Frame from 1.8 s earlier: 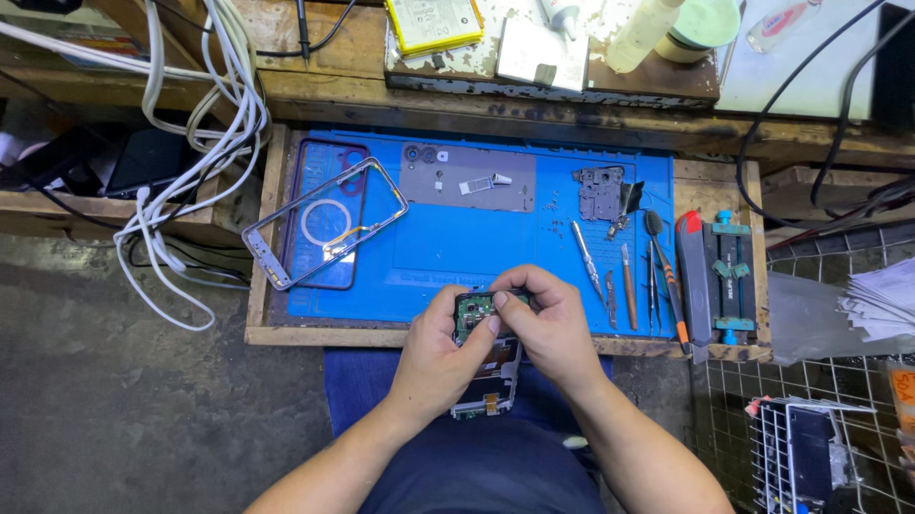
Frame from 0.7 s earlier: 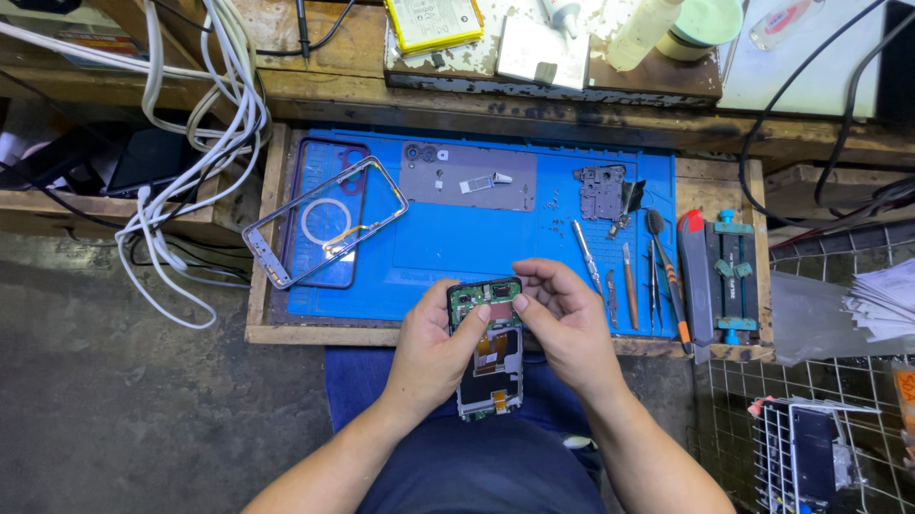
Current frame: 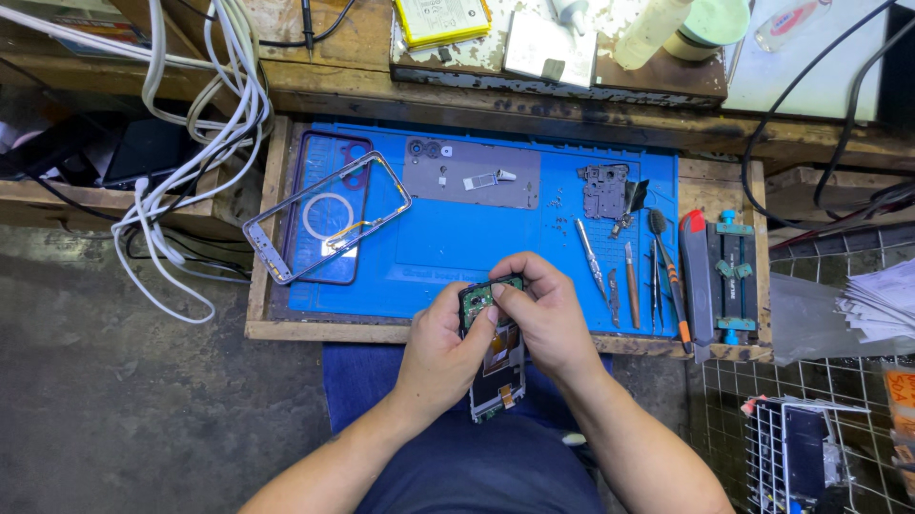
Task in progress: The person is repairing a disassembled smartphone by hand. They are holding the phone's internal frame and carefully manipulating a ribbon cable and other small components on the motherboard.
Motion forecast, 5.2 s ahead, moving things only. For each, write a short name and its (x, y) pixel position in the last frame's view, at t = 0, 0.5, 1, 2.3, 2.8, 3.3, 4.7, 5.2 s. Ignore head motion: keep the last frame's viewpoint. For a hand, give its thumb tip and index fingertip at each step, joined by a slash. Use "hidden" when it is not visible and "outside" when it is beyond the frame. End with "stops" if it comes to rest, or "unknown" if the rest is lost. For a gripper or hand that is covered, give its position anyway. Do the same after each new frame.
left hand: (494, 307)/(493, 298) (489, 306)/(491, 296) (492, 307)/(493, 301) (491, 309)/(492, 304) (491, 310)/(489, 307) (491, 311)/(486, 311) (495, 314)/(489, 318) (496, 316)/(487, 322)
right hand: (495, 286)/(493, 278) (502, 292)/(492, 273) (498, 293)/(492, 277) (509, 298)/(506, 284) (497, 314)/(498, 295) (494, 315)/(501, 303) (505, 302)/(498, 286) (503, 301)/(498, 290)

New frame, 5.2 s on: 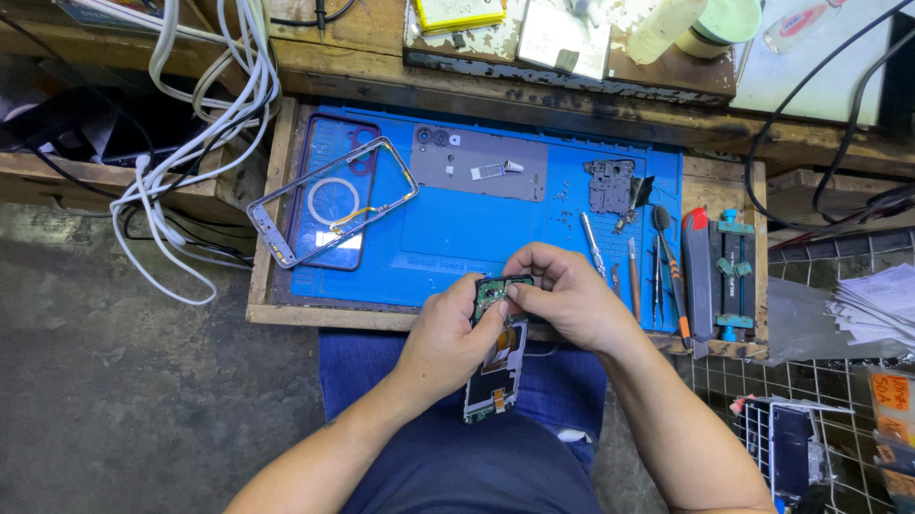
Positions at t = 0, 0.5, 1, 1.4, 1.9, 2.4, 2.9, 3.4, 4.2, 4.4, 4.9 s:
disassembled smartphone with exposed green motherboard: (497, 350) (498, 348) (498, 351) (497, 349) (498, 349) (496, 349) (499, 353) (495, 354) (489, 366) stops
left hand: (505, 303)/(496, 309) (504, 303)/(494, 308) (505, 305)/(494, 310) (504, 304)/(495, 308) (504, 301)/(499, 304) (504, 303)/(499, 300) (504, 308)/(497, 306) (506, 307)/(498, 303) (506, 297)/(506, 291) stops
right hand: (510, 289)/(506, 278) (509, 289)/(504, 278) (508, 290)/(505, 281) (516, 283)/(509, 278) (520, 282)/(512, 265) (512, 297)/(515, 284) stops

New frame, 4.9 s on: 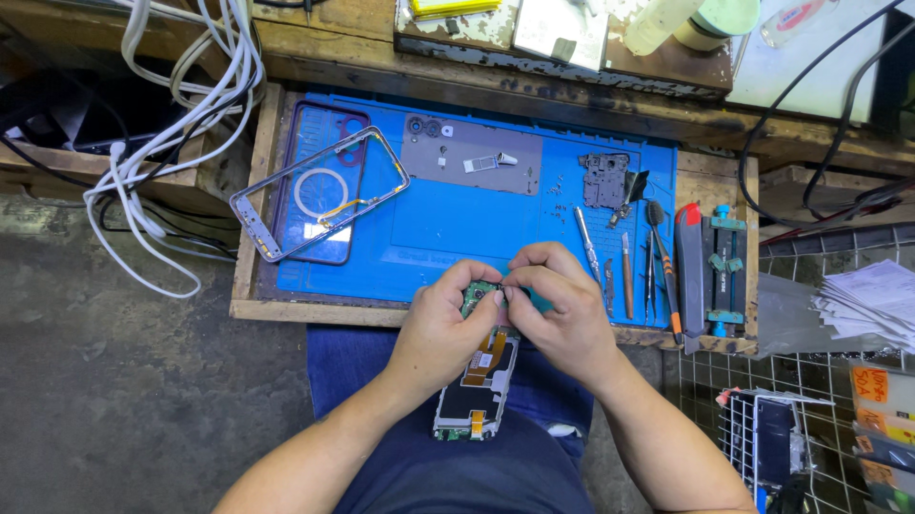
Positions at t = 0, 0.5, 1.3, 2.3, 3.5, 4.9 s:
right hand: (509, 293)/(511, 283) (514, 299)/(514, 288) (513, 294)/(513, 301) stops

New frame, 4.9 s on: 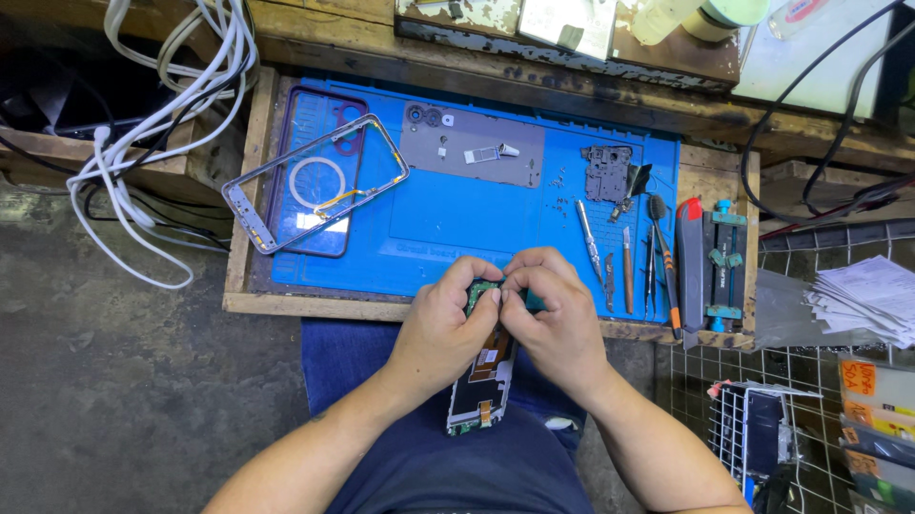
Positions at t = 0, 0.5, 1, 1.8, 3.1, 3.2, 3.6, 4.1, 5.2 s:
right hand: (505, 296)/(510, 293) (505, 290)/(509, 289) (509, 292)/(507, 288) (506, 294)/(507, 278) (515, 297)/(510, 270) (510, 293)/(508, 269) (504, 296)/(500, 273) (506, 308)/(502, 290) (509, 321)/(503, 305)

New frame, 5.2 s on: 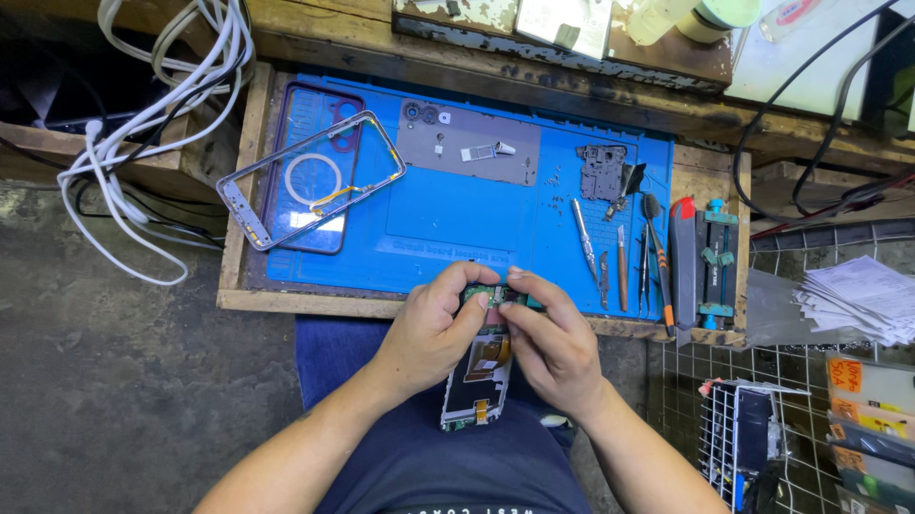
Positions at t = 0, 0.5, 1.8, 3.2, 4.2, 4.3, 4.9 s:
disassembled smartphone with exposed green motherboard: (482, 357) (482, 358) (485, 354) (494, 343) stops
left hand: (486, 294)/(497, 281) (484, 296)/(494, 283) (495, 299)/(496, 285) (492, 300)/(492, 274) (501, 304)/(490, 270) (501, 304)/(490, 273) (499, 299)/(490, 263)
right hand: (508, 321)/(503, 304) (513, 328)/(496, 303) (522, 311)/(526, 274) (529, 302)/(531, 267) (535, 294)/(531, 276) stops

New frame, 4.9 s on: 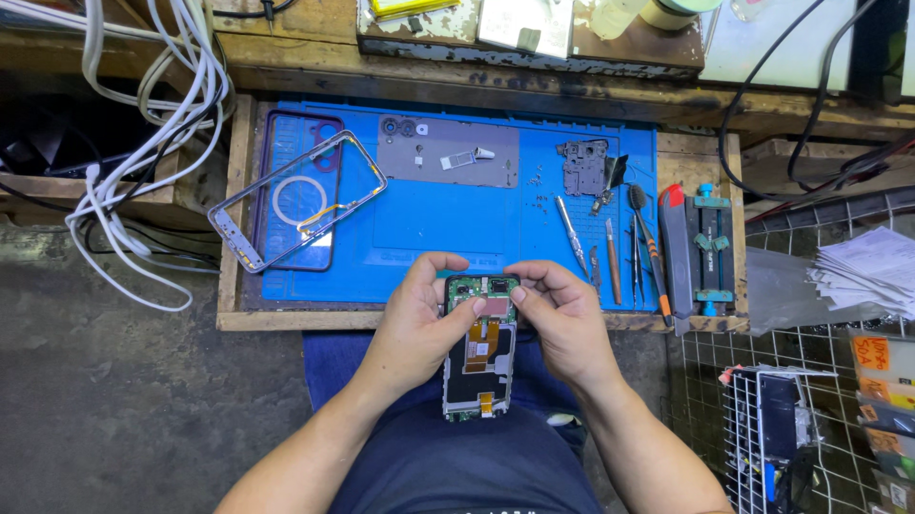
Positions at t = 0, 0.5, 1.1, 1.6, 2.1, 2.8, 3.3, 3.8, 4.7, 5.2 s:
disassembled smartphone with exposed green motherboard: (479, 347) (480, 338) (482, 338) (479, 339) (479, 339) (479, 337) (475, 335) (467, 320) (478, 345) (479, 363)
left hand: (480, 301)/(471, 267) (472, 292)/(462, 261) (476, 295)/(466, 264) (470, 291)/(460, 261) (471, 292)/(463, 261) (473, 295)/(465, 267) (468, 292)/(462, 265) (453, 279)/(441, 251) (475, 298)/(465, 266) (473, 324)/(470, 303)
right hand: (518, 292)/(510, 274) (521, 307)/(507, 280) (516, 309)/(509, 295) (522, 310)/(508, 293) (520, 312)/(507, 299) (518, 313)/(509, 300) (513, 325)/(501, 301) (515, 354)/(502, 320) (501, 314)/(504, 267) (502, 323)/(497, 292)

